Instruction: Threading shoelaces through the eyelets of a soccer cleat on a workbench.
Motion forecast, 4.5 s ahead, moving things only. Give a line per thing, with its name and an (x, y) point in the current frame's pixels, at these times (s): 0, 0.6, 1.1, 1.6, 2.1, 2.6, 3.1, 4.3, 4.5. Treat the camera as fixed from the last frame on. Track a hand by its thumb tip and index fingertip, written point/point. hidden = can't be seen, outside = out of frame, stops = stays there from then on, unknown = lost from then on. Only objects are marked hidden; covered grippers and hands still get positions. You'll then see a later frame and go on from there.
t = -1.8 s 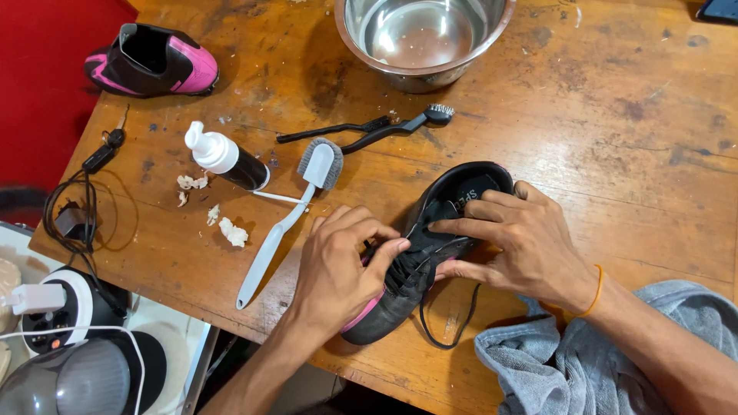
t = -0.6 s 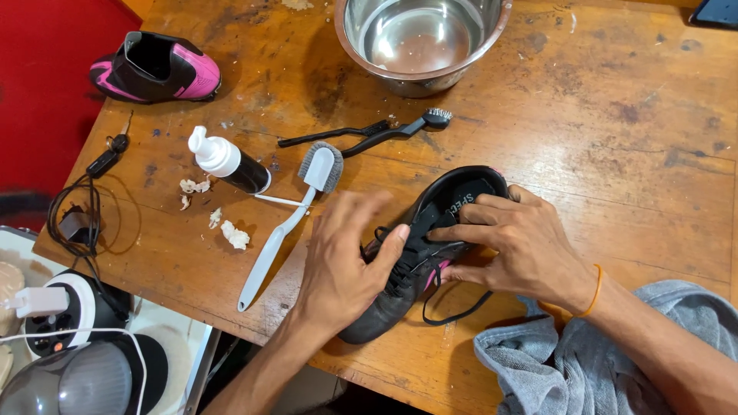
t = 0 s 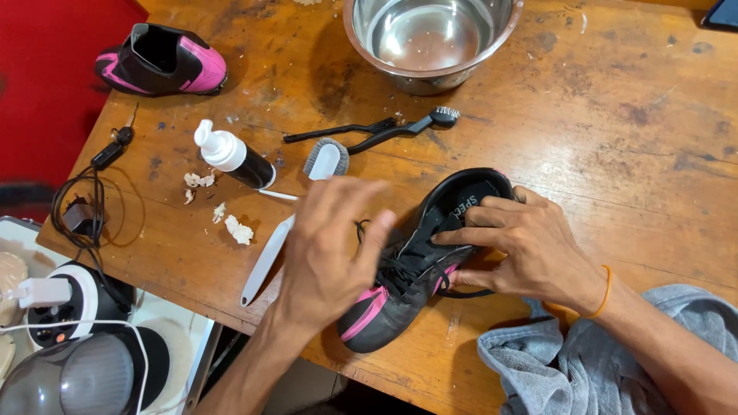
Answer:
black shoelace: (399, 274) (405, 276) (398, 265) (386, 261) (366, 254) (390, 266) (395, 251) (344, 232) (342, 229)
left hand: (390, 216)/(386, 187) (394, 233)/(400, 198) (374, 221)/(379, 180) (342, 198)/(349, 176) (317, 184)/(313, 190) (385, 236)/(390, 223) (394, 239)/(399, 230) (432, 289)/(419, 300) (437, 294)/(423, 297)
right hand: (443, 275)/(437, 241) (441, 277)/(434, 239) (440, 282)/(435, 237) (438, 283)/(432, 221) (439, 283)/(433, 225) (441, 283)/(434, 212) (443, 283)/(435, 211) (447, 283)/(435, 223) (443, 282)/(435, 224)

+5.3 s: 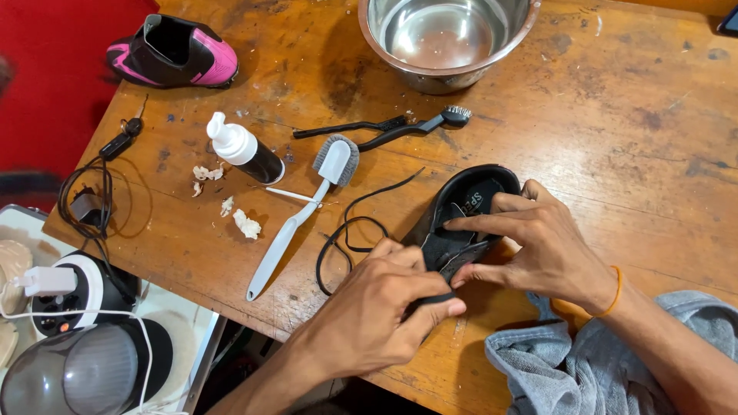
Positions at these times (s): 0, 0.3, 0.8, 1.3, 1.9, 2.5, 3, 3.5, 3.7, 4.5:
black and pink soccer cleat: (444, 256) (447, 254) (443, 263) (443, 260) (451, 255) (453, 256) (452, 249) (439, 236) (442, 231) (464, 262)
black shoelace: (352, 233) (357, 230) (395, 236) (400, 230) (417, 269) (342, 239) (344, 235) (354, 238) (361, 235) (356, 252)
left hand: (461, 310)/(454, 302) (461, 302)/(439, 315) (410, 281)/(424, 284) (405, 236)/(394, 238) (453, 278)/(436, 278) (456, 285)/(427, 271) (470, 300)/(445, 269) (438, 329)/(449, 308) (461, 311)/(466, 311) (462, 304)/(444, 323)
right hand: (455, 277)/(446, 226) (455, 281)/(447, 228) (453, 288)/(447, 230) (454, 284)/(450, 225) (456, 276)/(452, 230) (454, 278)/(450, 229) (455, 273)/(449, 227) (442, 263)/(450, 220) (447, 262)/(456, 218) (451, 240)/(461, 236)

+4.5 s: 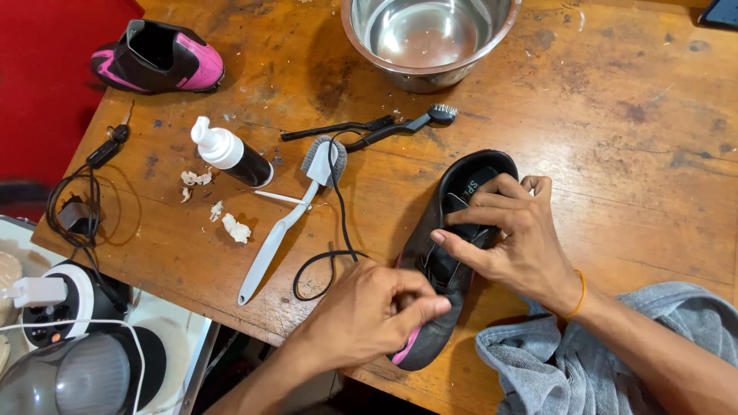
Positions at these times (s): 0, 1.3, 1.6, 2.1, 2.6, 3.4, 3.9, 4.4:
black shoelace: (341, 252) (348, 231) (346, 240) (405, 273) (386, 226) (413, 282) (419, 283) (383, 253)
left hand: (447, 302)/(430, 321) (431, 258)/(423, 270) (425, 258)/(397, 287) (414, 251)/(429, 262) (390, 248)/(409, 238) (418, 265)/(412, 259) (416, 249)/(419, 214) (359, 201)/(336, 172)
right hand: (436, 238)/(447, 233) (436, 232)/(452, 238) (431, 230)/(448, 233) (432, 226)/(446, 231) (438, 218)/(451, 223) (434, 238)/(441, 241) stops

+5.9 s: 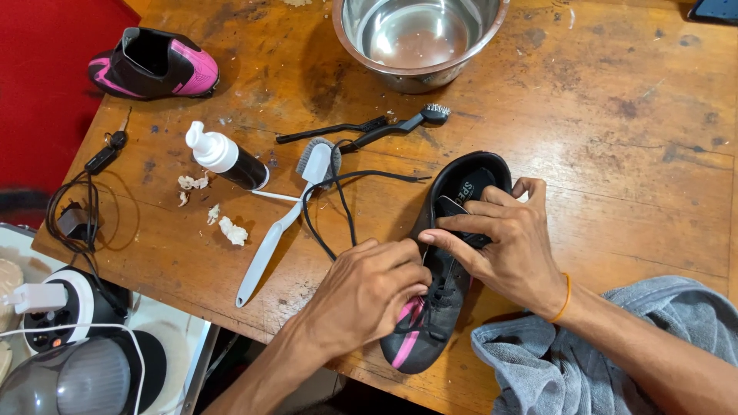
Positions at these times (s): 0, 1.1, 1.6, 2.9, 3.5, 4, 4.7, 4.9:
black and pink soccer cleat: (445, 262) (448, 259) (437, 261) (450, 257) (444, 251) (439, 252) (437, 243) (439, 240)
black shoelace: (344, 219) (418, 241) (408, 218) (441, 174) (437, 176) stops
left hand: (423, 289)/(429, 281) (422, 268)/(447, 204) (374, 266)/(438, 240) (446, 304)/(437, 292) (446, 305)/(410, 287) (423, 288)/(410, 289) (395, 255)/(398, 251) (440, 292)/(418, 252)
right hand: (426, 237)/(432, 230) (421, 287)/(435, 235) (445, 229)/(441, 219) (456, 305)/(443, 198) (440, 290)/(440, 198) (442, 299)/(441, 204) (436, 290)/(442, 193) (440, 281)/(444, 190)

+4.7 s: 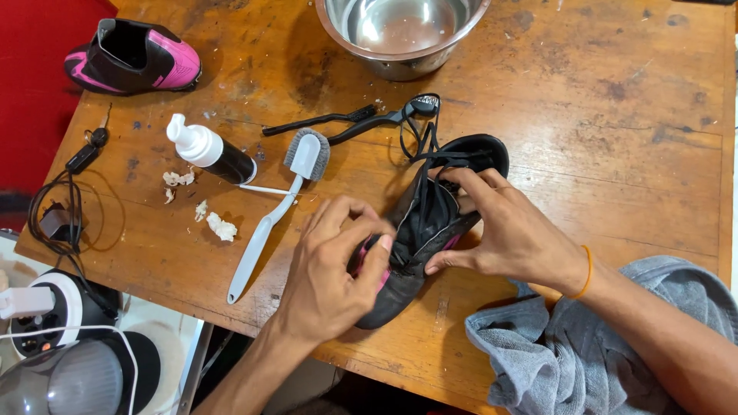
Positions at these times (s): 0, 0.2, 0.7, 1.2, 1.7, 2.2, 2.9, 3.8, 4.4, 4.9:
black shoelace: (424, 164) (421, 164) (405, 199) (405, 186) (398, 193) (377, 221) (402, 225) (391, 230) (378, 217) (382, 227)
left hand: (385, 244)/(388, 240) (431, 280)/(409, 240) (348, 216)/(331, 216) (404, 243)/(407, 248) (435, 275)/(426, 236) (321, 196)/(300, 203) (409, 235)/(382, 242) (368, 264)/(409, 237) (396, 257)/(406, 250) (394, 231)/(369, 240)

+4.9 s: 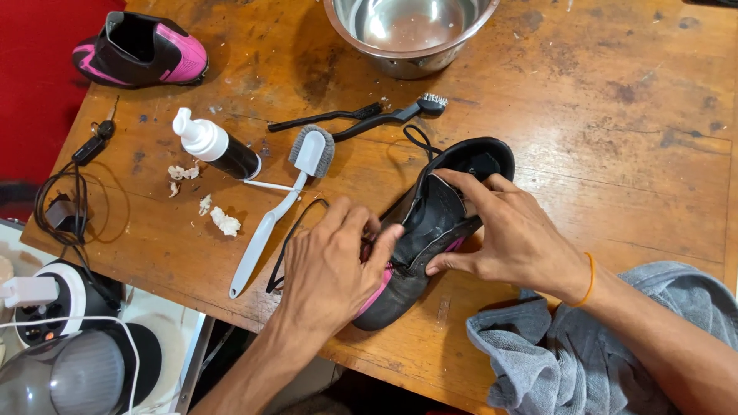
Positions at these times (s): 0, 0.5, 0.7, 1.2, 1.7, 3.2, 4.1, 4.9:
black shoelace: (386, 225) (383, 215) (380, 229) (343, 228) (346, 234) (339, 247) (363, 241) (339, 220)
left hand: (398, 229)/(373, 237) (389, 226)/(390, 254) (387, 239)/(401, 241) (403, 312)/(399, 344) (371, 217)/(358, 191) (301, 229)/(335, 244) (337, 211)/(347, 215) (364, 221)/(378, 194)

